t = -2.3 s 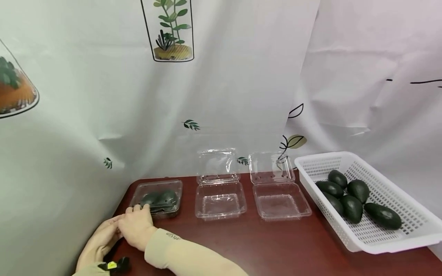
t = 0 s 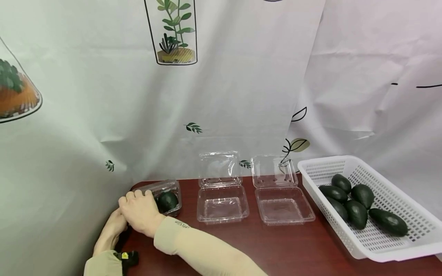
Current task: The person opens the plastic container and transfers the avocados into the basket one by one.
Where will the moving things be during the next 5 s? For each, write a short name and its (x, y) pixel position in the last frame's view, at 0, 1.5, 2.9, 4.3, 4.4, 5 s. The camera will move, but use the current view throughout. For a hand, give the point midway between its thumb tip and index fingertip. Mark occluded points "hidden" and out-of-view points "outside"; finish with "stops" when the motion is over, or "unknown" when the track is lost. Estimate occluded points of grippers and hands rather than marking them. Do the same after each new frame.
dark green avocado: (167, 202) (167, 202) (166, 205) (166, 190) (173, 185) (204, 165)
right hand: (121, 208) (158, 178) (159, 208) (158, 193) (165, 189) (198, 168)

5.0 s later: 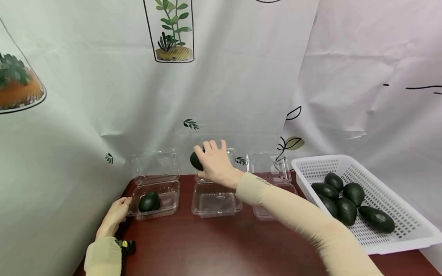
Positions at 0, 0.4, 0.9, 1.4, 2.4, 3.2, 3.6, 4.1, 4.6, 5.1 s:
dark green avocado: (200, 160) (237, 160) (286, 161) (328, 170) (340, 196) (342, 200) stops
right hand: (194, 164) (231, 162) (283, 161) (328, 172) (337, 195) (328, 179) (284, 166) (223, 185) (178, 199) (150, 194)

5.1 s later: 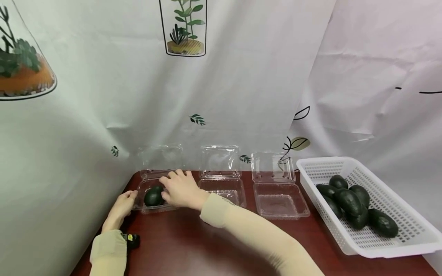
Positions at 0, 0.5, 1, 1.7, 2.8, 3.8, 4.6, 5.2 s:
dark green avocado: (155, 196) (155, 196) (153, 198) (152, 201) (158, 198) (201, 182) (297, 167) (343, 184)
right hand: (156, 189) (145, 189) (145, 199) (143, 206) (150, 202) (194, 186) (290, 168) (338, 183)

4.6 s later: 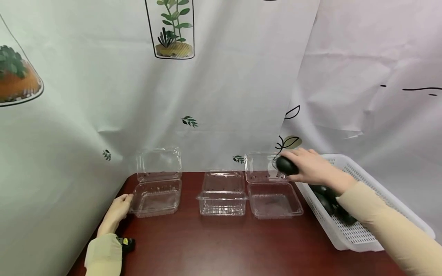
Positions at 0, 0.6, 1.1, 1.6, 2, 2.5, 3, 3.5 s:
dark green avocado: (288, 166) (334, 181) (345, 184) (346, 192) (347, 198) (342, 203) stops
right hand: (282, 167) (329, 181) (343, 186) unknown

